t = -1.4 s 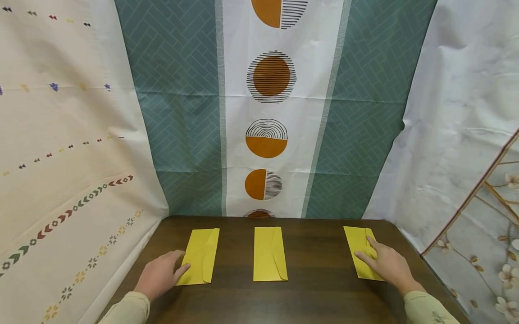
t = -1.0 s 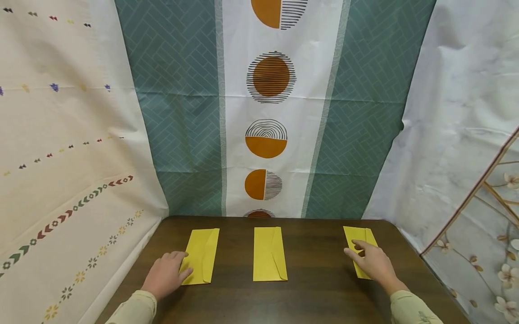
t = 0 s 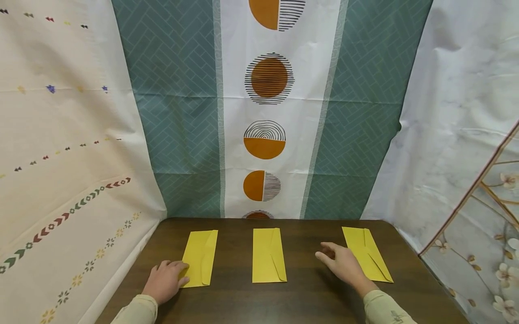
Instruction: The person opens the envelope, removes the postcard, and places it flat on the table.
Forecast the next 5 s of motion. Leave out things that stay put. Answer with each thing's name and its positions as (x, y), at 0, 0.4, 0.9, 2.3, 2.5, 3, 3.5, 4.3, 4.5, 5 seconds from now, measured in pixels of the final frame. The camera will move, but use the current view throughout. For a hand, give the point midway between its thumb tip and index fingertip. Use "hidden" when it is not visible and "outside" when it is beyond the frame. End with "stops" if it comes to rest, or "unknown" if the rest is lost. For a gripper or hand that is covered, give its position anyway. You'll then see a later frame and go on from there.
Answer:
left hand: (186, 274) (187, 275) (188, 275) (192, 271) (192, 271) (194, 269) (193, 269) (197, 259) stops
right hand: (317, 251) (302, 253) (265, 256) (211, 263) (211, 263) (211, 264) (214, 263) (214, 267) (212, 266) (211, 263)

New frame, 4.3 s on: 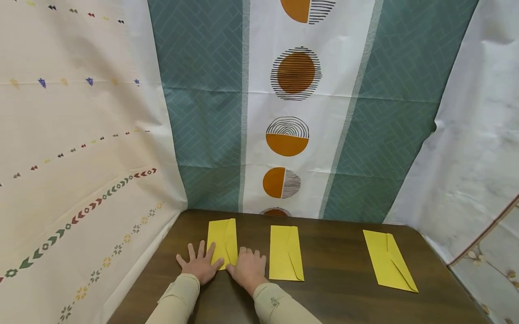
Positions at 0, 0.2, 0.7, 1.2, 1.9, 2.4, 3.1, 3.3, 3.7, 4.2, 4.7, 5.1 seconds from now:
right hand: (232, 260) (231, 260) (230, 256) (238, 251) (242, 253) (239, 258) stops

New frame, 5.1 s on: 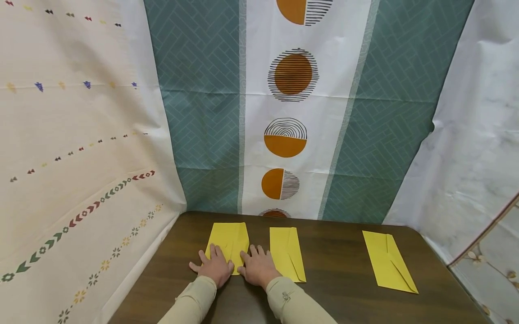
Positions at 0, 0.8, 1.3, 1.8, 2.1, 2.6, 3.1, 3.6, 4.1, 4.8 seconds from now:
blue "Have a Good Day" postcard: hidden hidden (231, 244) (231, 244) (231, 244) (231, 243) (232, 243) (232, 244) (240, 247) (256, 243)
right hand: (237, 261) (234, 258) (235, 248) (239, 242) (239, 241) (231, 245) (230, 247) (232, 249) (252, 244) (265, 245)

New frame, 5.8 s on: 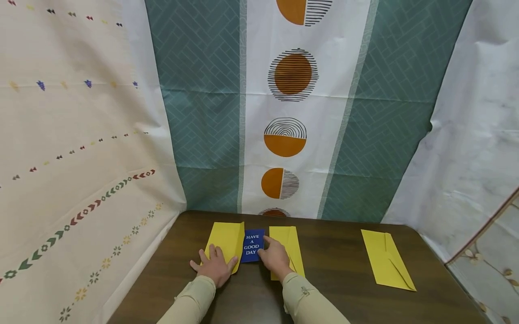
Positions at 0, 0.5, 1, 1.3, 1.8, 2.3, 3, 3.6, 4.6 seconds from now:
left hand: (224, 254) (222, 253) (222, 244) (253, 256) (288, 287) stops
right hand: (259, 244) (264, 246) (297, 243) (311, 251) (314, 259) (316, 261) (310, 260) (302, 263) (309, 259)

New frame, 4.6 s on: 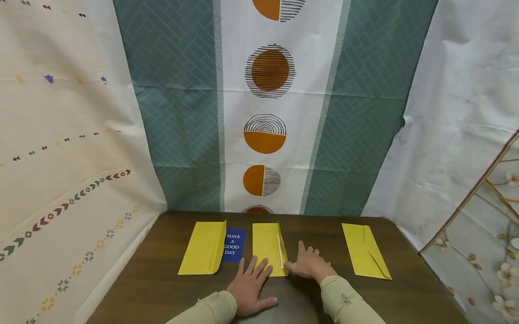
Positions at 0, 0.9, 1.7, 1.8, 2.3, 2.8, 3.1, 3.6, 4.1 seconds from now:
left hand: (273, 284) (274, 283) (274, 260) stops

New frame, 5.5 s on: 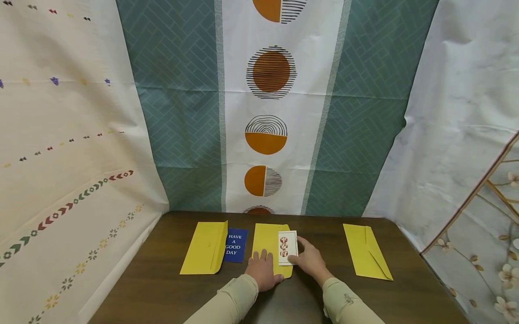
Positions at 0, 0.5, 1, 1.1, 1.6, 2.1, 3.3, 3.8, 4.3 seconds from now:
white postcard with red design: (285, 248) (285, 248) (298, 247) (301, 247) (306, 248) (299, 249) stops
right hand: (292, 249) (292, 251) (306, 252) (310, 253) (314, 255) (307, 256) (307, 252) (308, 253) (320, 256)

